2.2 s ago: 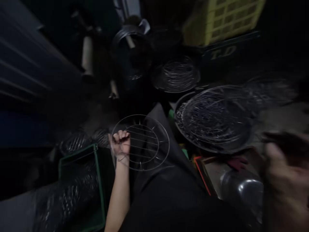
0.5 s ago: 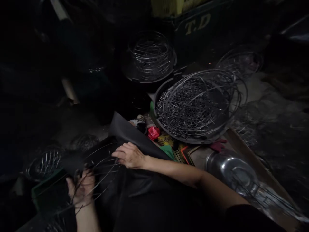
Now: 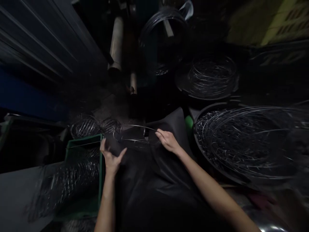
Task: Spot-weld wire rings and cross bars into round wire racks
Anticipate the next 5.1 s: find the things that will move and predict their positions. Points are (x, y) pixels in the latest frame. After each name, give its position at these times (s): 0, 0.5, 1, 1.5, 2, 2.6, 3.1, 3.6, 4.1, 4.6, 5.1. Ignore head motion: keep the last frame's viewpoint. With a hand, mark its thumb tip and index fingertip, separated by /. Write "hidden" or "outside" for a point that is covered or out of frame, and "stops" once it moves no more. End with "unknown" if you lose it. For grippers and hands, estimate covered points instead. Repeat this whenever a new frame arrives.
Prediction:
round wire rack: (134, 136) (135, 133) (131, 127) (131, 125) (117, 79) (123, 114) (123, 117) (120, 118) (118, 115) (116, 113) (114, 112)
left hand: (126, 147)/(110, 137) (127, 145)/(119, 137) (120, 143)/(111, 137) (119, 138)/(109, 132) (96, 99)/(80, 85) (103, 106)/(118, 100) (118, 108)/(125, 102) (114, 107)/(122, 101) (112, 105)/(119, 99) (110, 104)/(117, 97) (111, 102)/(119, 98)
right hand: (156, 132)/(156, 138) (165, 118)/(167, 117) (163, 143)/(162, 137) (159, 123)/(162, 106) (146, 87)/(152, 55) (146, 115)/(151, 117) (153, 99)/(157, 89) (133, 87)/(137, 87) (129, 85)/(133, 88) (127, 84)/(131, 86) (133, 85)/(134, 83)

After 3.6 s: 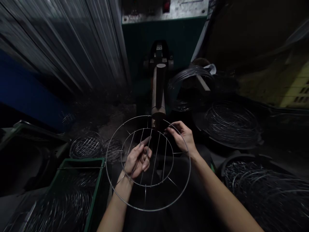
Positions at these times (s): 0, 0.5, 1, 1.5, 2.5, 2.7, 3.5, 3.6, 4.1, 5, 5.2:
round wire rack: (148, 159) (145, 155) (143, 152) (141, 149) (138, 147) (138, 146) (143, 155) (143, 155) (139, 149) (139, 146) (139, 149)
left hand: (144, 145)/(151, 137) (141, 143)/(147, 134) (140, 140)/(146, 133) (142, 140)/(147, 134) (135, 138)/(141, 133) (135, 138)/(141, 133) (144, 146)/(144, 150) (143, 146)/(144, 150) (138, 139)/(140, 144) (138, 141)/(139, 139) (143, 144)/(143, 144)
right hand: (168, 128)/(170, 127) (163, 125)/(164, 126) (161, 122)/(163, 124) (167, 125)/(166, 121) (161, 124)/(163, 125) (160, 123)/(162, 125) (168, 129)/(169, 129) (167, 128)/(168, 129) (163, 124)/(164, 126) (174, 146)/(172, 138) (172, 142)/(169, 139)

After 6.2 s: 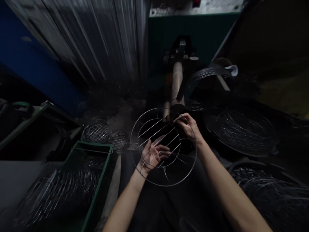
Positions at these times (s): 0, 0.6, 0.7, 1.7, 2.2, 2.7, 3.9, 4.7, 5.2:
round wire rack: (161, 145) (162, 150) (161, 149) (163, 139) (156, 142) (155, 142) (156, 139) (153, 138) (152, 136)
left hand: (153, 140)/(162, 136) (157, 136)/(171, 136) (157, 136)/(169, 133) (156, 124)/(168, 128) (149, 130)/(159, 125) (150, 130)/(157, 124) (154, 130)/(167, 129) (154, 131)/(161, 124) (152, 129)/(159, 122)
right hand: (176, 120)/(178, 120) (174, 122)/(175, 120) (177, 121)/(176, 118) (182, 123)/(182, 123) (175, 117)/(176, 119) (174, 118)/(176, 120) (189, 136)/(186, 130) (177, 120)/(175, 120) (174, 118)/(173, 118)

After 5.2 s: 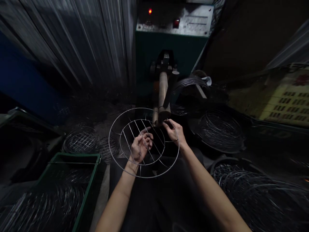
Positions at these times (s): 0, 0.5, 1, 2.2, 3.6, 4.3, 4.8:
round wire rack: (143, 142) (143, 141) (143, 147) (140, 139) (139, 137) (144, 153) (161, 174)
left hand: (143, 136)/(150, 128) (145, 134)/(150, 130) (147, 142)/(144, 134) (143, 132)/(143, 126) (144, 130)/(136, 127) (153, 145)/(141, 142) (165, 174)/(160, 173)
right hand: (163, 124)/(162, 124) (173, 133)/(172, 128) (168, 128)/(170, 129) (169, 123)/(169, 121) (169, 147)/(169, 145) (178, 158)/(183, 156) (191, 180)/(194, 174)

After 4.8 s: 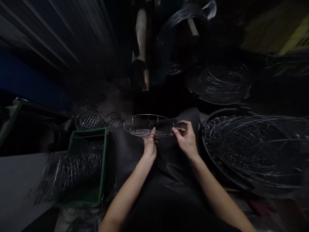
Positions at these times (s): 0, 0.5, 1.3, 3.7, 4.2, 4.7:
round wire rack: (150, 129) (147, 131) (137, 139) (165, 138) (150, 141) (150, 141)
large wire ring: hidden hidden hidden (180, 97) (169, 126) (155, 139)
left hand: (154, 129)/(152, 129) (154, 131)/(147, 132) (148, 127)/(134, 130) (150, 130)/(150, 122) (122, 122)/(127, 113) (124, 131)/(127, 126)
right hand: (174, 128)/(178, 123) (164, 131)/(161, 131) (171, 138)/(167, 140) (200, 94)/(197, 90) (224, 121)/(220, 112) (184, 120)/(181, 116)

